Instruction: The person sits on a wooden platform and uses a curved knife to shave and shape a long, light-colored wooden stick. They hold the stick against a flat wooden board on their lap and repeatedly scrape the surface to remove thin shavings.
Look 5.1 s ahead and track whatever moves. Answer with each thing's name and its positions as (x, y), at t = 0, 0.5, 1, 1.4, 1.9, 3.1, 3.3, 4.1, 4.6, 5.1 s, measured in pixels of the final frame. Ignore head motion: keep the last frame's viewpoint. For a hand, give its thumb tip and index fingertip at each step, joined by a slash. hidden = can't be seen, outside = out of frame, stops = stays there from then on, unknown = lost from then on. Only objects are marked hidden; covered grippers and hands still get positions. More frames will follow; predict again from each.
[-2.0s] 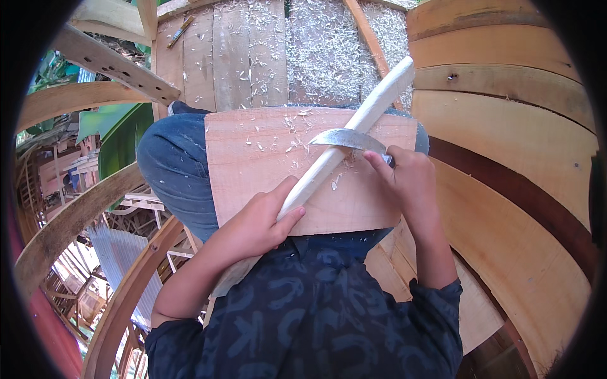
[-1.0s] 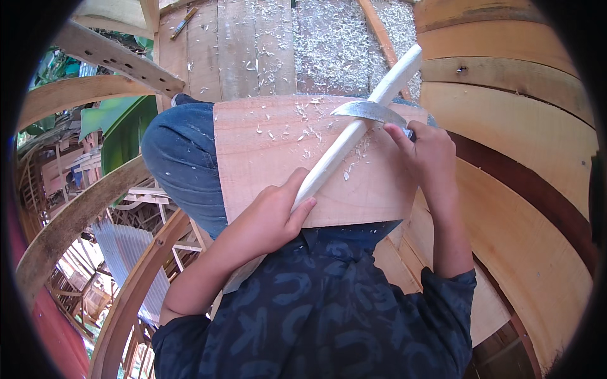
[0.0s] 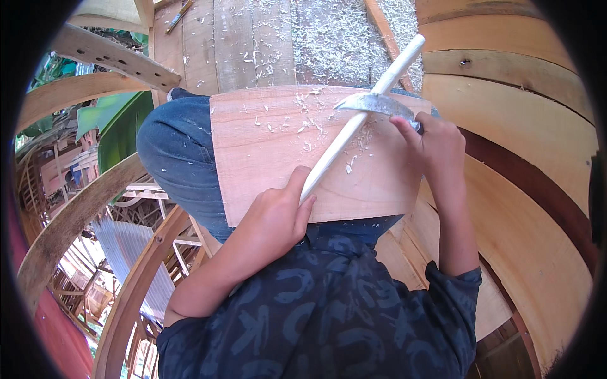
long pale wooden stick: (333, 152) (331, 151) (328, 151) (319, 148) (317, 142) (318, 150) (327, 147) (316, 149) (316, 147) (321, 143)
curved knife: (389, 106) (381, 123) (465, 75) (381, 99) (368, 107) (371, 76) (378, 86) (358, 79) (357, 77) (373, 71)
left hand: (311, 200)/(306, 177) (306, 202)/(304, 177) (299, 204)/(300, 183) (300, 201)/(301, 181) (296, 205)/(297, 180) (291, 323)/(278, 299) outside (339, 345)/(366, 297) (340, 320)/(364, 283) (350, 310)/(371, 282)
right hand: (387, 121)/(419, 136) (387, 129)/(416, 142) (452, 85)/(459, 120) (387, 105)/(412, 125) (369, 118)/(395, 127) (365, 105)/(390, 96) (369, 108)/(394, 99) (358, 107)/(381, 92) (358, 106)/(381, 91) (369, 105)/(387, 95)

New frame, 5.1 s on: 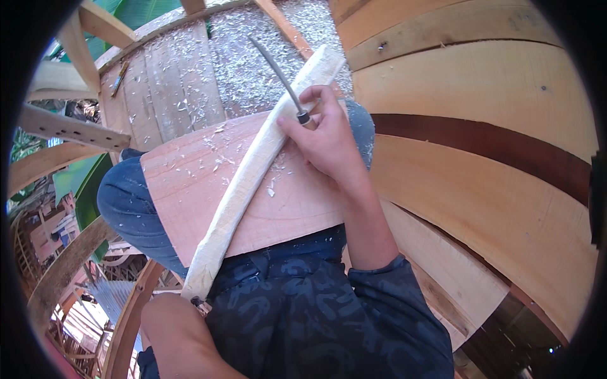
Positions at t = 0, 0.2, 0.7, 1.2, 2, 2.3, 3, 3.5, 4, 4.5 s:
long pale wooden stick: (251, 170) (251, 180) (254, 177) (251, 173) (256, 183) (253, 177) (255, 181) (253, 181) (255, 173) (256, 166)
curved knife: (287, 89) (300, 89) (303, 87) (295, 90) (314, 82) (330, 93) (293, 161) (281, 169) (337, 113) (345, 107)
left hand: (280, 324)/(306, 295) (292, 327)/(318, 301) (303, 338)/(331, 321) (295, 352)/(324, 344) outside (229, 229)/(210, 201) (237, 227)/(221, 216) (237, 227)/(220, 218) (234, 228)/(217, 222) (232, 228)/(218, 219)
right hand: (288, 123)/(308, 108) (288, 120)/(308, 103) (290, 120)/(310, 103) (287, 121)/(308, 104) (301, 112)/(317, 102) (324, 118)/(320, 127) (301, 176)/(327, 184) (289, 178)/(319, 182) (338, 133)/(359, 152) (336, 125)/(358, 142)

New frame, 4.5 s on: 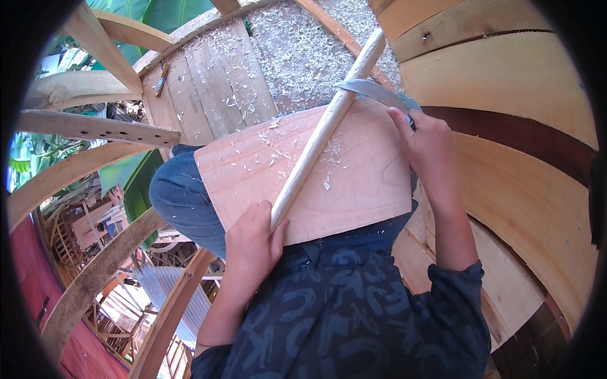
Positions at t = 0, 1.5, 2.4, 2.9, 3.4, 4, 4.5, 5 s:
long pale wooden stick: (305, 162) (313, 164) (312, 157) (315, 167) (311, 167) (310, 170) (308, 177) (308, 174)
curved knife: (389, 98) (330, 174) (327, 162) (351, 149) (328, 181) (341, 182) (420, 100) (382, 117)
left hand: (284, 223)/(269, 215) (289, 221)/(276, 217) (290, 218)/(275, 215) (286, 230)/(278, 219) (292, 228)/(271, 210) (293, 234)/(274, 222) (290, 237)/(272, 231) (293, 239)/(273, 231)
right hand: (382, 118)/(405, 134) (340, 179)/(371, 178) (338, 164)/(370, 166) (356, 163)/(383, 172) (332, 193)/(365, 195) (344, 191)/(378, 192) (408, 117)/(430, 139) (382, 143)/(410, 155)

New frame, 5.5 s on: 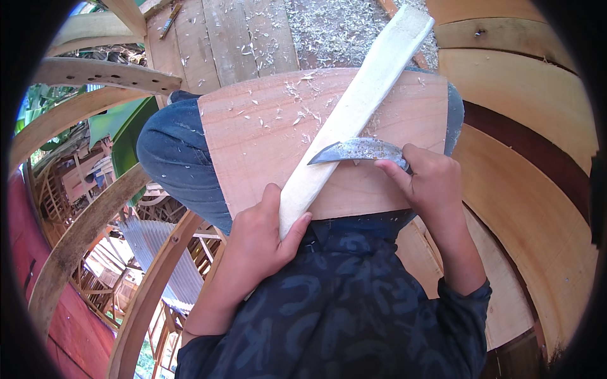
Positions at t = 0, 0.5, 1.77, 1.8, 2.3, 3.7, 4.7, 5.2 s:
long pale wooden stick: (329, 143) (329, 144) (324, 147) (324, 147) (325, 149) (322, 147) (311, 135) (317, 133)
curved knife: (372, 149) (365, 156) (369, 148) (369, 148) (363, 154) (358, 138) (445, 61) (355, 136)
left hand: (305, 216)/(280, 203) (307, 216)/(280, 201) (302, 219)/(281, 203) (302, 219)/(281, 203) (302, 223)/(282, 207) (302, 217)/(284, 205) (292, 205)/(278, 190) (297, 201)/(282, 181)
right hand: (379, 158)/(412, 167) (368, 172)/(403, 175) (368, 166)/(409, 166) (369, 163)/(410, 164) (374, 162)/(414, 168) (373, 143)/(413, 150) (431, 78)/(444, 115) (359, 149)/(388, 157)

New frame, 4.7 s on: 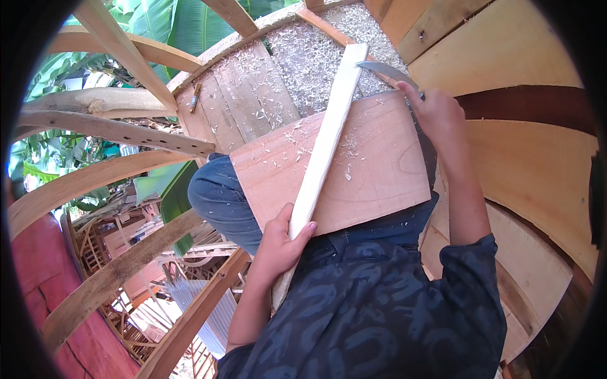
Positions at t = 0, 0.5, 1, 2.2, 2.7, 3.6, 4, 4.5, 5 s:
long pale wooden stick: (318, 169) (321, 166) (324, 167) (314, 128) (266, 94) (184, 161) (186, 171) (282, 130) (341, 150)
curved knife: (396, 76) (348, 160) (354, 163) (392, 122) (421, 123) (391, 112) (409, 112) (411, 125) (371, 147)
left hand: (312, 225)/(301, 217) (316, 221)/(303, 209) (316, 223)/(307, 208) (305, 205)/(295, 179) (269, 183)/(267, 152) (229, 211)/(217, 195) (229, 213)/(220, 193) (296, 210)/(295, 181) (337, 191)/(345, 186)
right hand: (388, 94)/(417, 120) (351, 167)/(383, 171) (359, 167)/(393, 171) (376, 146)/(395, 158) (413, 146)/(427, 147) (381, 146)/(397, 144) (392, 135)/(407, 138) (395, 136)/(408, 153) (385, 159)/(390, 156)

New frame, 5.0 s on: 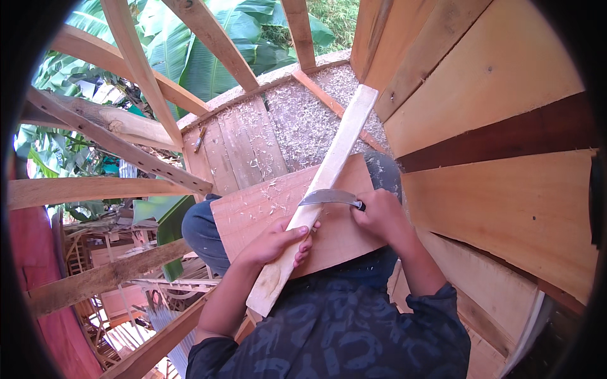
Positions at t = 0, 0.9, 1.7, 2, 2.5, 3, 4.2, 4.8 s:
long pale wooden stick: (314, 198) (305, 208) (305, 208) (303, 211) (305, 214) (310, 212) (299, 211) (298, 212)
curved knife: (342, 197) (350, 189) (370, 170) (350, 195) (350, 202) (350, 195) (335, 192) (364, 166)
left hand: (308, 231)/(317, 228) (301, 223)/(315, 226) (295, 228)/(311, 231) (297, 226)/(312, 229) (298, 231)/(314, 234) (299, 234)/(313, 237) (280, 260)/(275, 240) (277, 262)/(274, 241)
right hand: (353, 207)/(360, 205) (371, 191)/(383, 192) (385, 184)/(397, 190) (367, 199)/(380, 202) (364, 208)/(378, 211) (370, 199)/(384, 201) (350, 203)/(362, 205) (371, 182)/(384, 191)

